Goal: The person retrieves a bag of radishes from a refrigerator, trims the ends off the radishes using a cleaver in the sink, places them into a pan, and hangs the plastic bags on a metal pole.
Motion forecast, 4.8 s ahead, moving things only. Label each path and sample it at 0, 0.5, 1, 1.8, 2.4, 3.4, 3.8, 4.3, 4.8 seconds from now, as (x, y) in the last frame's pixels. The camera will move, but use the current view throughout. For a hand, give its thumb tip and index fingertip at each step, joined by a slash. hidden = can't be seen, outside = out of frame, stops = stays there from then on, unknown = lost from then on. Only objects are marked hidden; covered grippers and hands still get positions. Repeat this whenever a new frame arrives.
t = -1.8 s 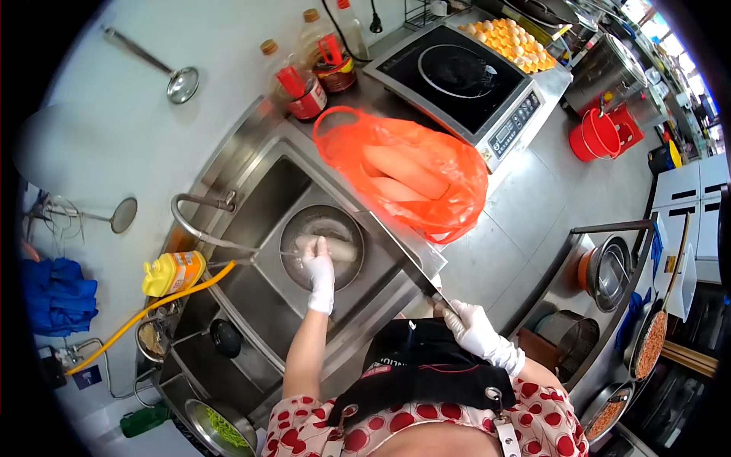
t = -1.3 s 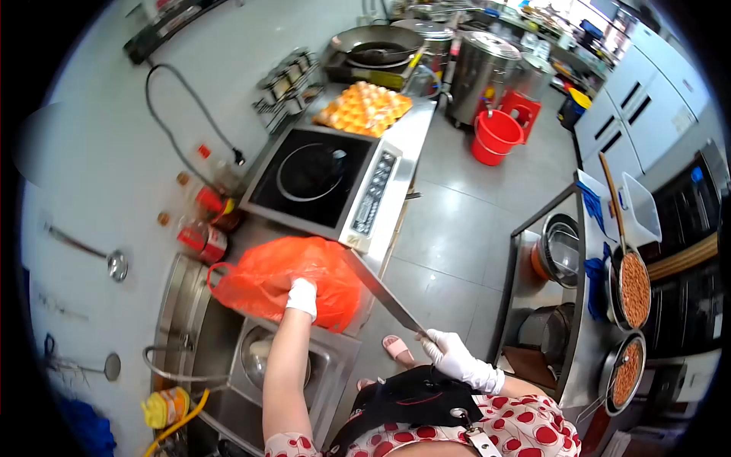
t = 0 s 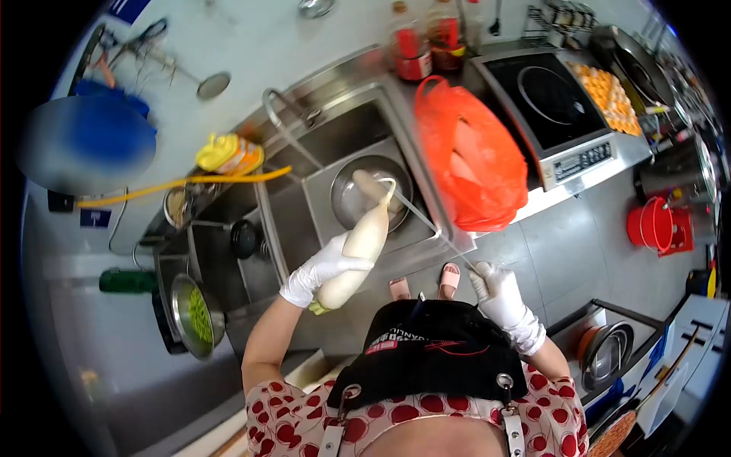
steel cleaver: (425, 221) (298, 270) (297, 240) (266, 261) (268, 264) (259, 253) (288, 234) (256, 268) (261, 279)
white radish: (358, 254) (286, 297) (259, 294) (242, 290) (245, 290) (251, 291) (252, 283) (258, 267) (258, 276)
left hand: (373, 266)/(374, 241) (299, 305)/(292, 287) (269, 293)/(264, 283) (230, 290)/(239, 283) (230, 290)/(242, 285) (239, 288)/(250, 283) (235, 290)/(248, 277) (241, 268)/(252, 257) (254, 273)/(257, 266)
right hand: (468, 276)/(470, 266) (344, 293)/(353, 286) (325, 269)/(335, 270) (299, 293)/(311, 296) (299, 297)/(310, 300) (292, 284)/(298, 285) (310, 269)/(319, 273) (307, 295)/(307, 289) (315, 298)/(313, 294)

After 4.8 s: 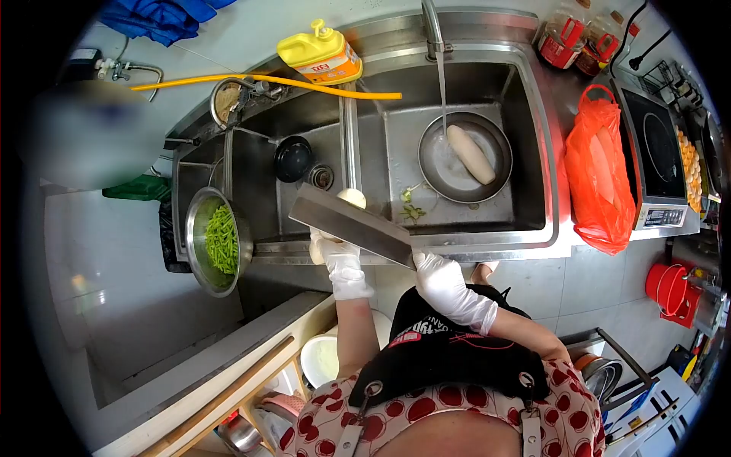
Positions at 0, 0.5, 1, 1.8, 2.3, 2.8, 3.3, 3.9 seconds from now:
steel cleaver: (352, 224) (357, 232) (349, 202) (521, 196) (562, 222) (649, 285) (656, 292) (666, 284)
white radish: (342, 217) (342, 218) (355, 231) (439, 174) (450, 173) stops
left hand: (333, 212)/(333, 202) (350, 216)/(342, 209) (333, 224)/(347, 218) (447, 151)/(444, 161) (472, 144)/(471, 144) (583, 188)/(583, 186) (580, 205)/(576, 199) (659, 209)/(681, 177)
right hand: (422, 266)/(422, 262) (428, 268)/(428, 263) (415, 248)/(416, 244) (516, 252)/(506, 261) (563, 291)/(549, 298) (629, 344)/(614, 345) (636, 351)/(623, 350) (643, 346)/(631, 346)

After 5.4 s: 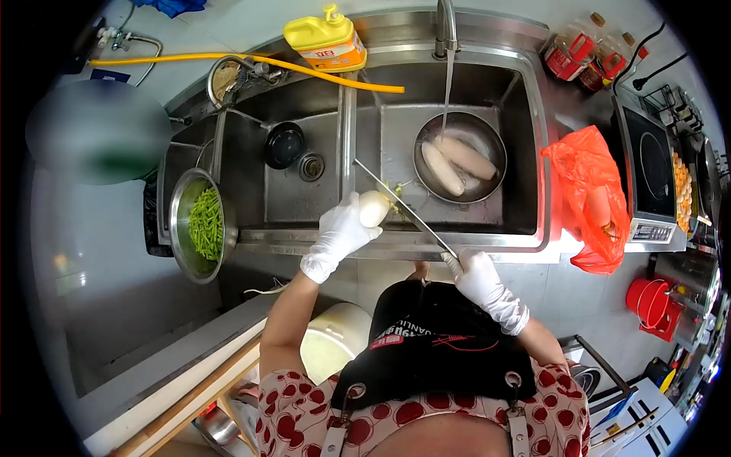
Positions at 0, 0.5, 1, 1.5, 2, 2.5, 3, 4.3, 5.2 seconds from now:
steel cleaver: (402, 205) (388, 218) (367, 201) (405, 164) (375, 170) (367, 182) (485, 164) (611, 195) (639, 208)
white radish: (365, 215) (361, 218) (367, 223) (324, 205) (318, 208) (324, 224) (387, 183) (443, 173) (443, 173)
left hand: (377, 230)/(357, 205) (374, 230)/(355, 204) (380, 231)/(361, 204) (337, 191)/(320, 181) (284, 201)/(290, 199) (293, 217)/(302, 212) (366, 165)/(372, 166) (461, 46)/(462, 44) (460, 37)/(455, 36)
right hand: (443, 259)/(451, 261) (438, 265)/(443, 262) (418, 247)/(423, 247) (433, 216)/(438, 223) (412, 235)/(416, 239) (391, 237)/(398, 244) (490, 225)/(487, 234) (599, 267)/(593, 267) (632, 275)/(622, 274)

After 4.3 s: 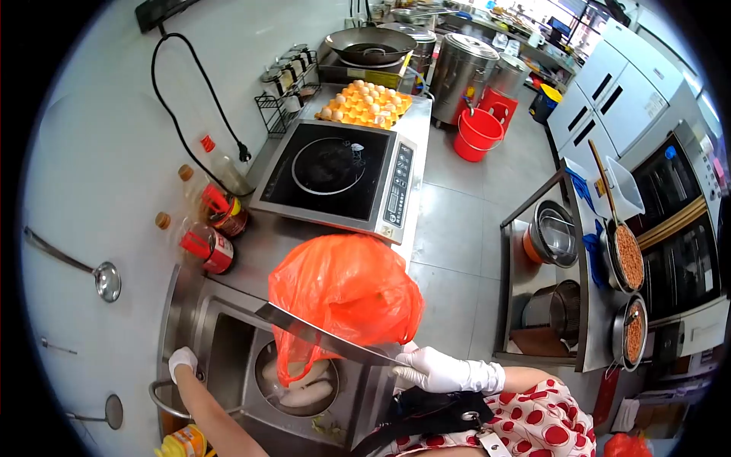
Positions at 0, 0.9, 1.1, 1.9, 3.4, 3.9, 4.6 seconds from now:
steel cleaver: (326, 335) (343, 296) (374, 281) (404, 294) (420, 280) (330, 396) outside
red plastic bag: (345, 295) (345, 295) (345, 295) (334, 285) (340, 297) stops
large white radish: hidden hidden hidden hidden (301, 308) outside outside
left hand: (193, 368)/(191, 361) (185, 361)/(184, 362) (184, 361)/(184, 363) (324, 245)/(323, 243) (267, 341)/(243, 265) outside/(292, 450) outside
right hand: (396, 374)/(396, 373) (412, 343)/(411, 342) (433, 333)/(432, 337) (456, 319)/(461, 332) (458, 306)/(461, 315) (417, 401)/(412, 397) outside

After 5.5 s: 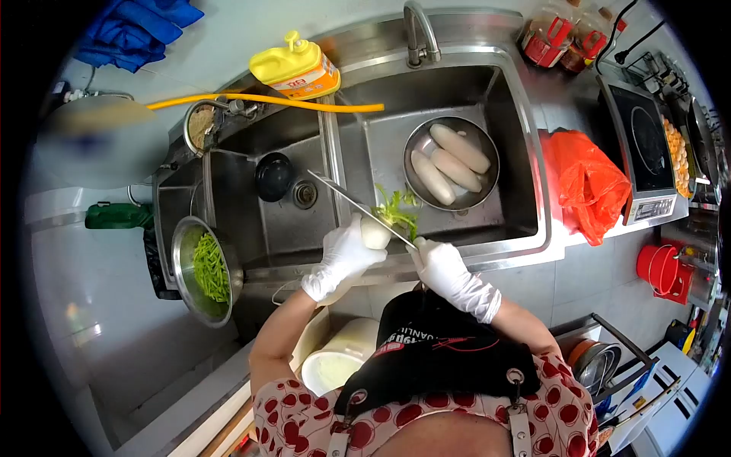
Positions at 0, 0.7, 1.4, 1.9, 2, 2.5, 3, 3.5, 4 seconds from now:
steel cleaver: (359, 207) (402, 183) (400, 183) (371, 194) (367, 196) (359, 207) (394, 182) (528, 192) (649, 246)
large white radish: (360, 246) (342, 246) (314, 241) (308, 235) (306, 236) (306, 241) (312, 234) (432, 181) (434, 175)
left hand: (380, 249)/(362, 218) (361, 262)/(337, 222) (303, 250)/(282, 212) (258, 257)/(269, 238) (259, 259)/(269, 241) (262, 263)/(271, 248) (266, 249)/(278, 230) (419, 152)/(430, 157) (579, 217)/(575, 214)
right hand: (411, 251)/(422, 254) (434, 238)/(440, 244) (437, 253)/(439, 260) (410, 264)/(417, 267) (404, 262)/(410, 263) (393, 265)/(402, 266) (412, 239)/(414, 247) (524, 261)/(517, 266) (616, 294)/(614, 294)

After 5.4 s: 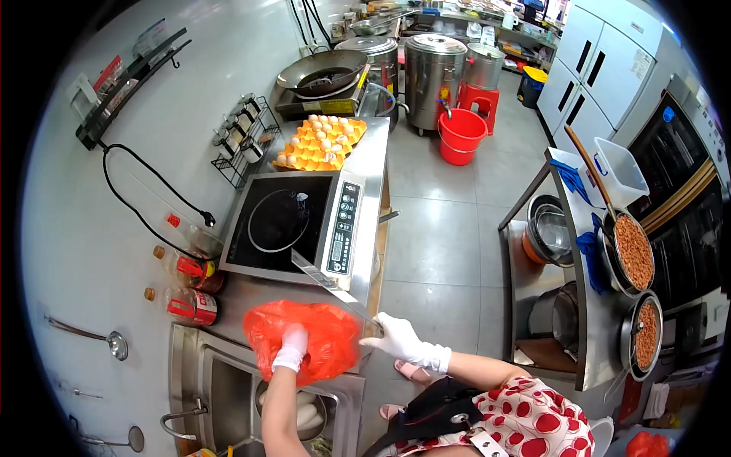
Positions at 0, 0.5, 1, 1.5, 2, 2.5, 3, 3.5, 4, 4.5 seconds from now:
steel cleaver: (331, 288) (304, 263) (314, 241) (313, 245) (329, 236) (315, 247) (253, 333) outside outside outside
red plastic bag: (306, 338) (293, 353) (277, 352) (267, 345) (279, 312) (287, 328) stops
long-rooted white radish: hidden hidden hidden (184, 333) (182, 376) (160, 438) outside outside outside outside
left hand: (304, 339)/(302, 336) (290, 358)/(288, 348) (274, 358)/(269, 352) (209, 346)/(197, 334) (162, 376)/(169, 362) (154, 441)/(148, 437) outside outside outside outside
right hand: (362, 343)/(376, 324) (335, 328)/(337, 324) (322, 310)/(322, 297) (342, 302)/(341, 292) (338, 288)/(338, 282) (326, 294)/(338, 293) (312, 376)/(320, 380) outside outside outside

